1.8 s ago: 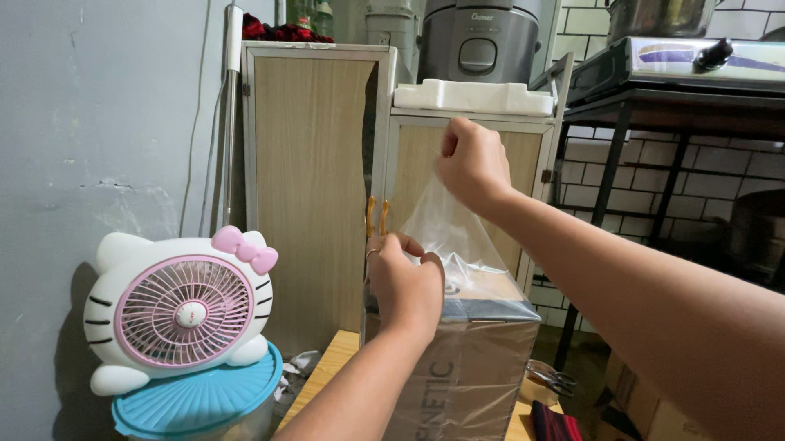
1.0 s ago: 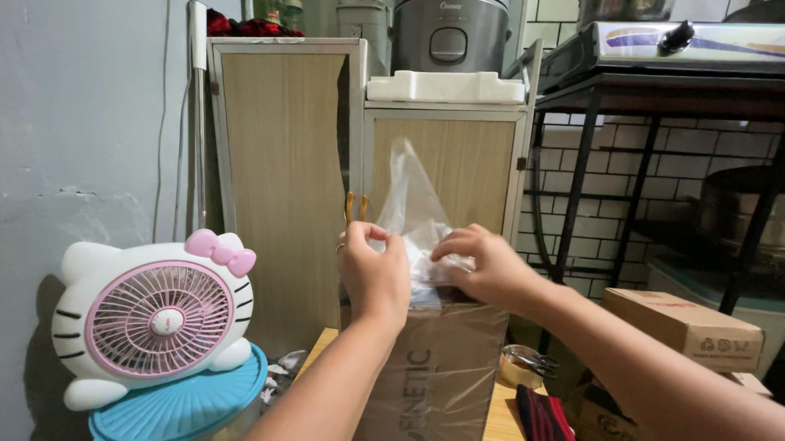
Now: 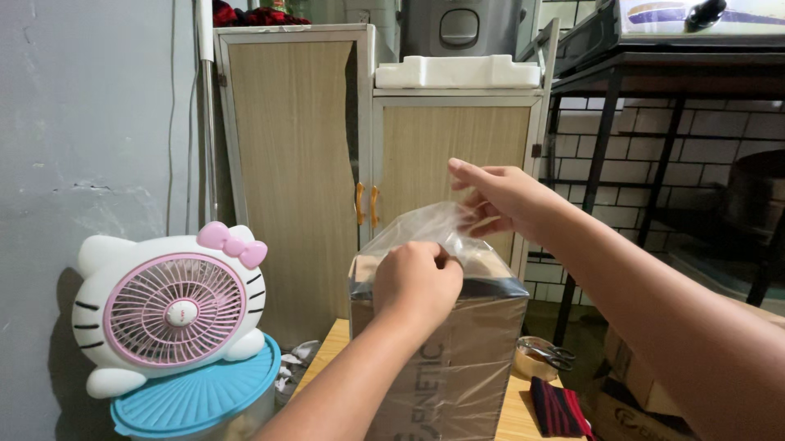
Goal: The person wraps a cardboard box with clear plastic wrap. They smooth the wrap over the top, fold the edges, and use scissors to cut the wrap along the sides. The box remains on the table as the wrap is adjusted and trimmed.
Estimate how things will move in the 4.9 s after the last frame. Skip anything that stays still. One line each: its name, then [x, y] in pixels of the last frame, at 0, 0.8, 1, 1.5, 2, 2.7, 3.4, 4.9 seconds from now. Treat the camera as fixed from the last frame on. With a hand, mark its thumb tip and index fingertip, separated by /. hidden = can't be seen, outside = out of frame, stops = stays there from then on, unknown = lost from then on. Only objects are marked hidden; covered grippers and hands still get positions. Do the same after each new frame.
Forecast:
left hand: [452, 262]/[449, 266] [467, 272]/[462, 268] [480, 282]/[468, 273] [491, 283]/[455, 280] [483, 275]/[466, 273] [449, 250]/[447, 248] [448, 252]/[448, 248] [483, 322]/[459, 271]
right hand: [459, 167]/[455, 192] [449, 190]/[445, 197] [449, 192]/[445, 196] [455, 178]/[453, 185] [460, 218]/[459, 185] [472, 206]/[462, 204] [468, 222]/[464, 216] [448, 242]/[455, 239]

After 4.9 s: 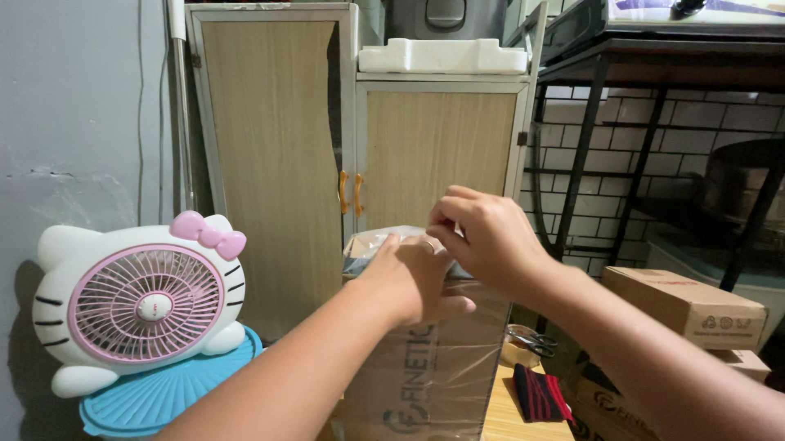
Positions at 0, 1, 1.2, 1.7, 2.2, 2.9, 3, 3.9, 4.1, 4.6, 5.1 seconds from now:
clear plastic wrap: [420, 250] [418, 261] [418, 259] [433, 260] stops
left hand: [470, 309]/[446, 258] [426, 274]/[411, 263] [419, 268]/[400, 240] [427, 252]/[428, 249] [422, 244]/[421, 243] [425, 225]/[424, 227] [428, 228]/[428, 222] [437, 237]/[440, 233] [435, 238]/[440, 233] [438, 234]/[443, 230] [434, 227]/[438, 225]
right hand: [435, 228]/[441, 225] [434, 259]/[438, 257] [434, 252]/[438, 248] [452, 282]/[455, 273] [460, 258]/[461, 250] [465, 233]/[455, 242] [465, 235]/[455, 243] [456, 239]/[456, 241] [449, 245]/[462, 239] [457, 239]/[460, 234] [447, 246]/[447, 239]

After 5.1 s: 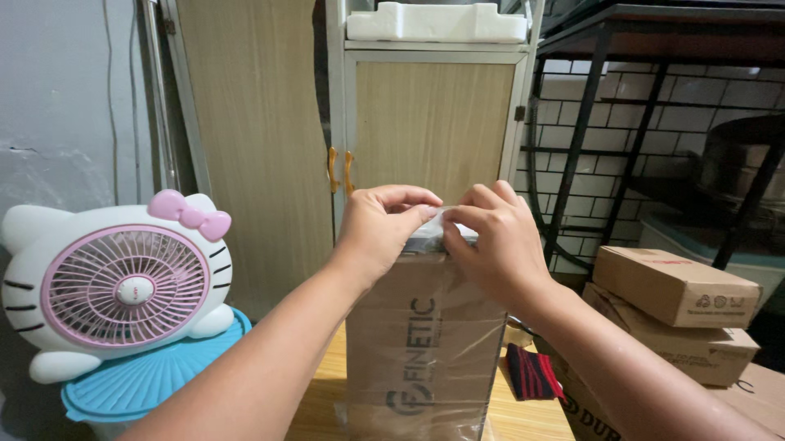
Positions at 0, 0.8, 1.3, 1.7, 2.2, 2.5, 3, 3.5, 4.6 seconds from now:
brown Finetic cardboard box: [423, 333] [423, 333] [423, 333] [422, 330] [417, 332] [416, 323] [415, 316] [415, 312] [435, 262]
left hand: [431, 207]/[436, 205] [434, 210]/[441, 208] [415, 214]/[428, 181] [432, 249]/[430, 207] [414, 229]/[424, 222] [416, 230]/[437, 225] [430, 242]/[437, 233] [423, 234]/[431, 230] [430, 206]/[428, 213]
right hand: [445, 227]/[445, 220] [450, 226]/[447, 221] [444, 224]/[442, 216] [445, 219]/[443, 211] [444, 248]/[443, 250] [448, 254]/[442, 249] [452, 249]/[451, 245] [453, 245]/[448, 229] [529, 254]/[527, 256]

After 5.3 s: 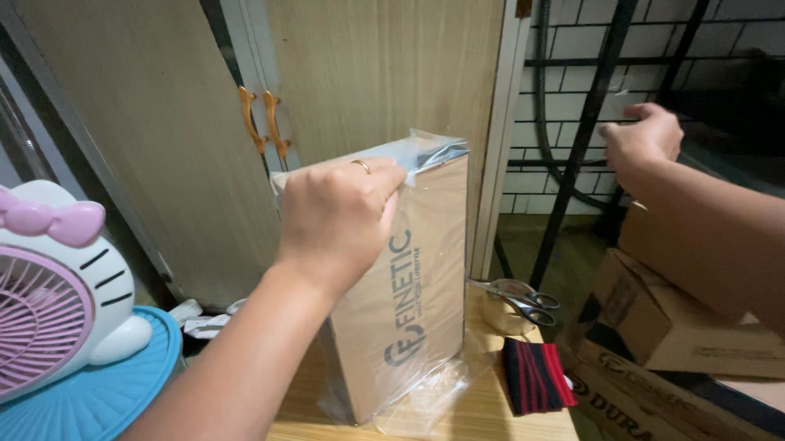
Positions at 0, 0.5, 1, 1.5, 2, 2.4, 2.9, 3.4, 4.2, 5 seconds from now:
brown Finetic cardboard box: [392, 277] [394, 277] [384, 309] [377, 318] [374, 326] [382, 321] [387, 326] [389, 324] [397, 312] [402, 312]
clear plastic wrap: [405, 230] [405, 233] [404, 245] [397, 250] [397, 254] [402, 254] [411, 259] stops
strip of clear tape: [612, 108] [591, 122] [410, 230] [360, 258] [359, 259] [382, 272] [409, 292] [422, 273] [411, 254] [422, 248]
left hand: [396, 191]/[398, 188] [394, 196]/[398, 193] [393, 203]/[397, 204] [394, 200]/[392, 207] [394, 202]/[403, 184] [401, 211]/[409, 210] [404, 210]/[413, 206] [404, 215]/[411, 208] [412, 197]/[408, 189] [413, 198]/[410, 193]
right hand: [607, 130]/[628, 114] [606, 124]/[601, 128] [442, 187]/[445, 199] [418, 194]/[429, 209] [416, 202]/[432, 217] [429, 218]/[423, 232] [438, 230]/[446, 247] [441, 227]/[444, 234] [420, 221]/[431, 232] [427, 218]/[448, 254]

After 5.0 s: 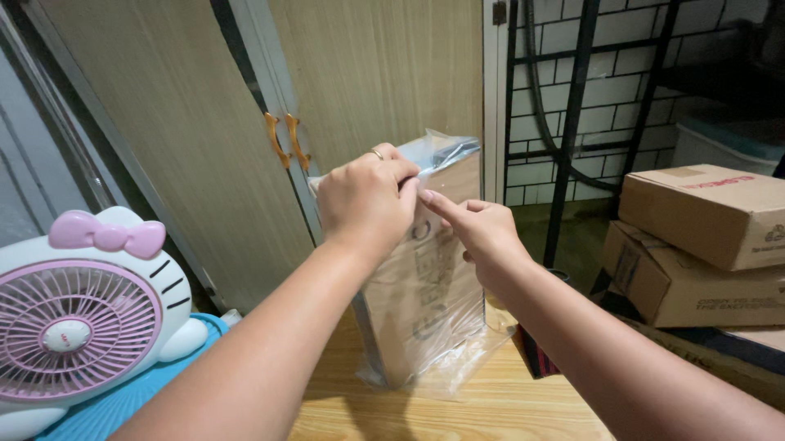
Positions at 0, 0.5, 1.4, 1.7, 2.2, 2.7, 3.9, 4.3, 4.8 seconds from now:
brown Finetic cardboard box: [415, 269] [416, 265] [322, 180] [312, 208] [311, 272] [347, 298] [342, 385] [335, 384] [335, 384]
clear plastic wrap: [420, 233] [419, 239] [358, 175] [345, 188] [343, 233] [358, 223] [348, 226] [322, 216] [306, 213]
left hand: [416, 180]/[413, 177] [433, 187]/[409, 167] [201, 149]/[235, 166] [170, 243]/[217, 242] [187, 354]/[238, 330] [233, 336]/[260, 346] [269, 231]/[270, 219] [220, 157]/[219, 152] [174, 127]/[151, 113]
right hand: [430, 199]/[451, 229] [464, 252]/[481, 272] [455, 351]/[438, 359] [438, 257]/[437, 260] [416, 260]/[414, 259] [401, 301]/[425, 203] [386, 231]/[405, 201] [419, 139]/[419, 143] [402, 104]/[410, 110]

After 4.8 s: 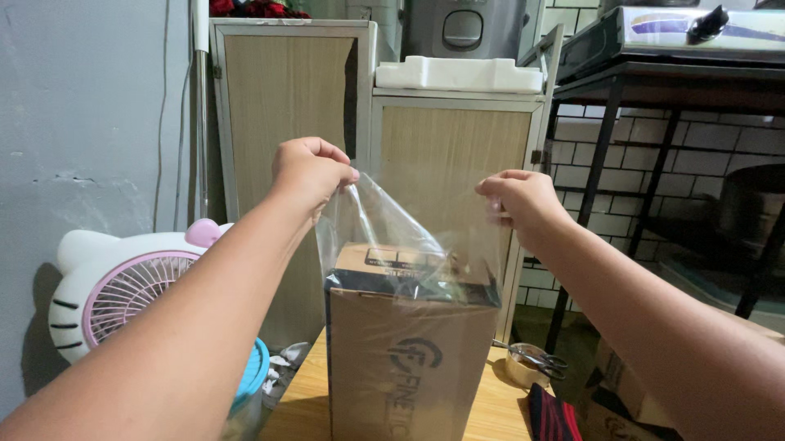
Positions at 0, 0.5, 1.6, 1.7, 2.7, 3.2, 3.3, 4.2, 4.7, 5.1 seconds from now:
clear plastic wrap: [407, 239] [398, 235] [400, 231] [409, 228] [412, 228] [419, 232] [420, 232] [419, 226] [416, 226] [413, 232]
left hand: [352, 176]/[346, 167] [343, 159]/[340, 155] [367, 264]/[360, 241] [369, 261]/[368, 247] [366, 256]/[365, 244] [355, 225]/[362, 226] [353, 213]/[357, 213] [429, 254]/[424, 247] [446, 297]/[417, 276] [443, 304]/[416, 279]
right hand: [477, 189]/[479, 193] [431, 213]/[416, 182] [417, 245]/[414, 233] [395, 288]/[401, 260] [425, 266]/[442, 212] [477, 252]/[490, 244] [482, 244]/[492, 240] [491, 198]/[508, 193] [437, 230]/[435, 231] [454, 224]/[440, 219]

